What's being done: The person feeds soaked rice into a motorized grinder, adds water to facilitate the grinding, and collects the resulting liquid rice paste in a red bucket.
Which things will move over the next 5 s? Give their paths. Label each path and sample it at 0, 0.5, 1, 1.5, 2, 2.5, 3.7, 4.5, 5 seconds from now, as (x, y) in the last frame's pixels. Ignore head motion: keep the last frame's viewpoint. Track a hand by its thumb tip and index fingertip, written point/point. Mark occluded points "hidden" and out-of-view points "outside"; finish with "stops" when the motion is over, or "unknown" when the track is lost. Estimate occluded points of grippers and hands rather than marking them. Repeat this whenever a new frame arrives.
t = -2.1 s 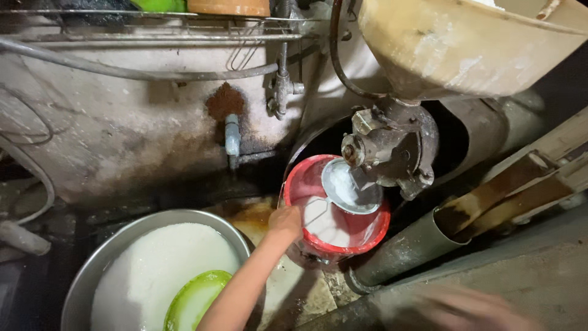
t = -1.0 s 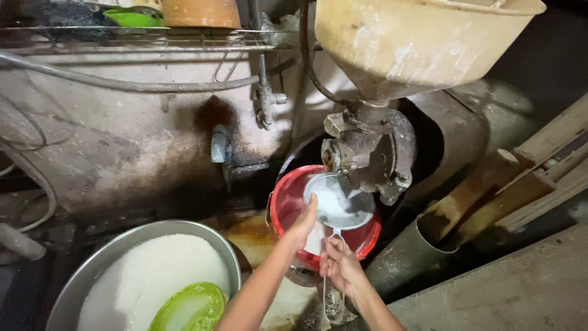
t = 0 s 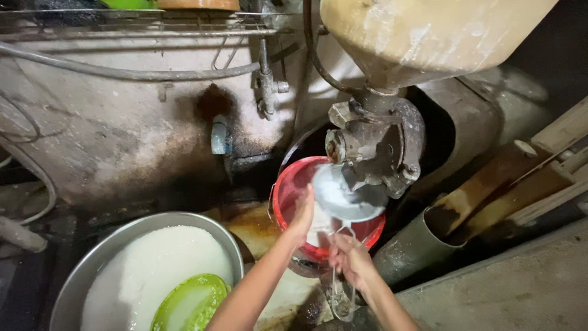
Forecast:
metal mesh strainer with wire handle: (348, 197) (349, 197) (348, 196) (349, 195) (347, 195) (349, 195) (334, 193) (338, 190) (334, 193)

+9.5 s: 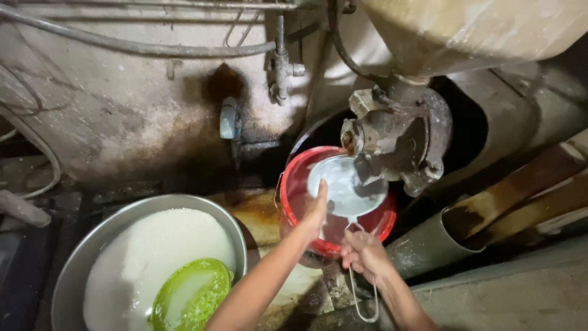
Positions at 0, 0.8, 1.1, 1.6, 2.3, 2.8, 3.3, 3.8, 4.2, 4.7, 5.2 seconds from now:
metal mesh strainer with wire handle: (346, 190) (356, 193) (362, 191) (349, 186) (348, 176) (352, 171) (352, 175) (354, 175) (353, 175) (351, 176) (358, 186)
lump of white rice paste: hidden hidden hidden hidden hidden hidden hidden hidden hidden (343, 169) (342, 187)
left hand: (322, 178)/(307, 193) (327, 182)/(316, 198) (325, 181)/(320, 195) (358, 223)/(349, 229) (353, 227)/(354, 218) (350, 233)/(354, 219) (354, 232)/(355, 218) (351, 232)/(357, 215) (351, 235)/(359, 223) (331, 231)/(336, 223) (321, 223)/(325, 209)
right hand: (344, 232)/(345, 244) (355, 235)/(355, 248) (354, 234)/(355, 246) (336, 231)/(335, 236) (348, 201)/(344, 196) (328, 172)/(338, 158) (330, 177)/(330, 167) (336, 165)/(345, 165) (351, 159)/(338, 173) (355, 162)/(350, 165) (350, 181)/(346, 184)

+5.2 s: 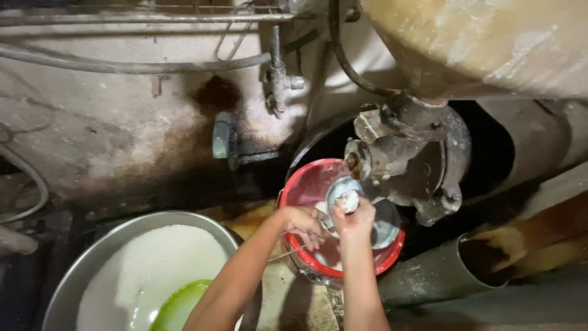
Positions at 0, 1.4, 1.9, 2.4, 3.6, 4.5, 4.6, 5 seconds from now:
green plastic bowl: (184, 308) (184, 308) (184, 308) (184, 308) (230, 313) (173, 297) (175, 292) (163, 278)
lump of white rice paste: (347, 201) outside hidden hidden hidden hidden hidden hidden
left hand: (325, 240)/(329, 223) (228, 211)/(228, 204) (219, 212)/(217, 206) (178, 229)/(173, 226) outside/(199, 330) outside/(165, 326) outside/(166, 330) (191, 316)/(186, 314)
right hand: (355, 196)/(352, 198) outside outside unknown

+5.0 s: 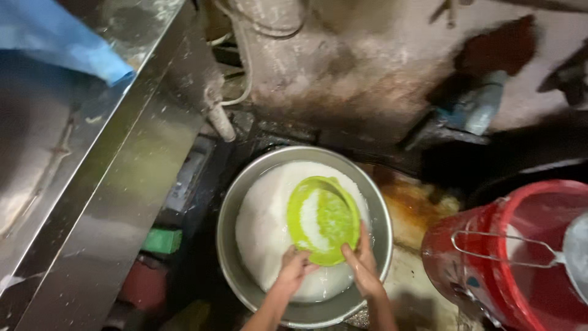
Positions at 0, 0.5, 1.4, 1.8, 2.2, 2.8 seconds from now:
green plastic bowl: (323, 221) (343, 185) (341, 222) (344, 237) stops
left hand: (312, 253)/(307, 248) (257, 216)/(249, 207) (318, 225)/(319, 221) (323, 199)/(320, 188) (299, 195)/(294, 189) (347, 228)/(331, 213)
right hand: (347, 242)/(364, 220) (334, 225)/(352, 197) (357, 230)/(366, 225) (366, 251)/(381, 251) (369, 254)/(374, 250) (368, 239)/(375, 237)

